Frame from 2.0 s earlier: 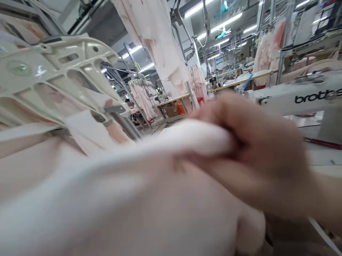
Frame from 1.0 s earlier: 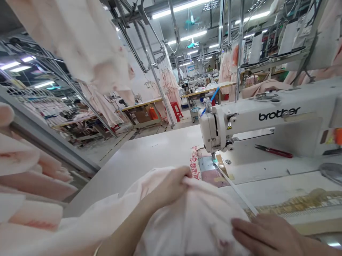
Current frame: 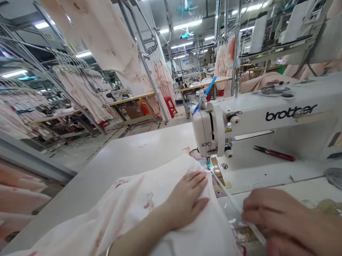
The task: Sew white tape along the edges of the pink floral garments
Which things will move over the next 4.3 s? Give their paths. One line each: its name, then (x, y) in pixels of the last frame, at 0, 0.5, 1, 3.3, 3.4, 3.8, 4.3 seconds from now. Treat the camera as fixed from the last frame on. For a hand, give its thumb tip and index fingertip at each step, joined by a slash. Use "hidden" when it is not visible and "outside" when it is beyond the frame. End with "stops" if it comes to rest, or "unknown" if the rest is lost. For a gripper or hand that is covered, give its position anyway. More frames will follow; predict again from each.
pink floral garment: (147, 210) (157, 193) (165, 178) (161, 175) (162, 179) (161, 176) (157, 167)
white tape: (235, 204) (231, 184) (216, 183) (220, 193) (220, 193) (220, 192) (218, 190)
left hand: (207, 200)/(210, 181) (214, 197)/(214, 175) (211, 190)/(212, 172) unknown
right hand: (261, 241)/(241, 225) (231, 190)/(220, 182) (227, 184)/(218, 192) (222, 199)/(218, 195) (222, 198)/(218, 194) (222, 199)/(217, 192) (221, 195)/(217, 192)

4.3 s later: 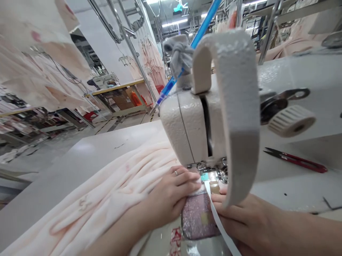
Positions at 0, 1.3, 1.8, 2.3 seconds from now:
pink floral garment: (118, 196) (63, 249) (72, 250) (105, 166)
white tape: (216, 217) (231, 222) (231, 222) hidden
red thread snips: (297, 161) hidden hidden outside
left hand: (187, 190)/(204, 188) (194, 163)/(196, 160) (196, 162)/(196, 160) (157, 151)/(161, 145)
right hand: (222, 238)/(216, 229) (240, 158)/(240, 161) unknown

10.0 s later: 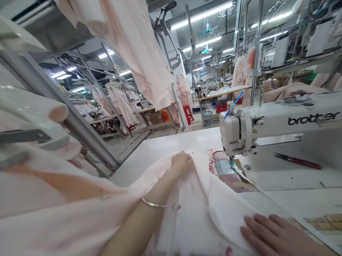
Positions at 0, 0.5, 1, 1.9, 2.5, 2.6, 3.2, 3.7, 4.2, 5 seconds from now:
pink floral garment: (174, 210) (189, 197) (181, 187) (197, 171) (197, 169) (196, 170) (198, 170) (189, 167) (192, 166) (190, 161)
white tape: (267, 197) (267, 197) (267, 197) (240, 181) (241, 181) (241, 182) (244, 182) (245, 183) (245, 183) (243, 181)
left hand: (194, 159)/(191, 159) (201, 151)/(202, 147) (229, 195)/(230, 176) (234, 182)/(237, 171) (228, 171)/(233, 164) (225, 169)/(230, 164) unknown

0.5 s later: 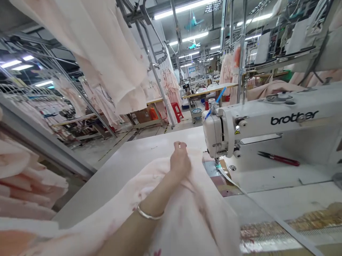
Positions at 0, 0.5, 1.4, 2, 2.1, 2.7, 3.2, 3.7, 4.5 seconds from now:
pink floral garment: (171, 210) (160, 201) (179, 180) (179, 178) (179, 178) (180, 178) (171, 175) (173, 175) (171, 169)
white tape: (256, 204) (256, 204) (225, 187) (226, 186) (226, 187) (230, 187) (230, 188) (230, 188) (228, 186)
left hand: (186, 155)/(187, 150) (214, 204)/(215, 182) (219, 189)/(223, 175) (213, 176)/(218, 169) (210, 174)/(216, 168) unknown

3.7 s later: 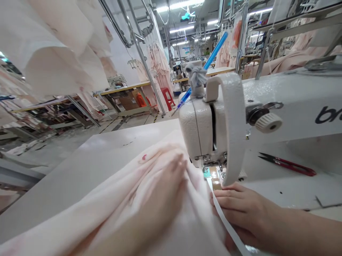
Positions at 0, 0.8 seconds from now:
pink floral garment: (134, 199) (129, 191)
white tape: (222, 215) (218, 209)

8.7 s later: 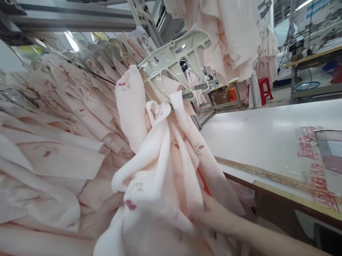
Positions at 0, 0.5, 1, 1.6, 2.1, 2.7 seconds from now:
pink floral garment: (158, 185) (198, 174) (231, 155) (242, 161) (245, 157) (243, 146)
right hand: (192, 217)/(189, 201) (254, 178)/(254, 182) (313, 150)/(314, 150) outside (293, 197)/(302, 188) outside

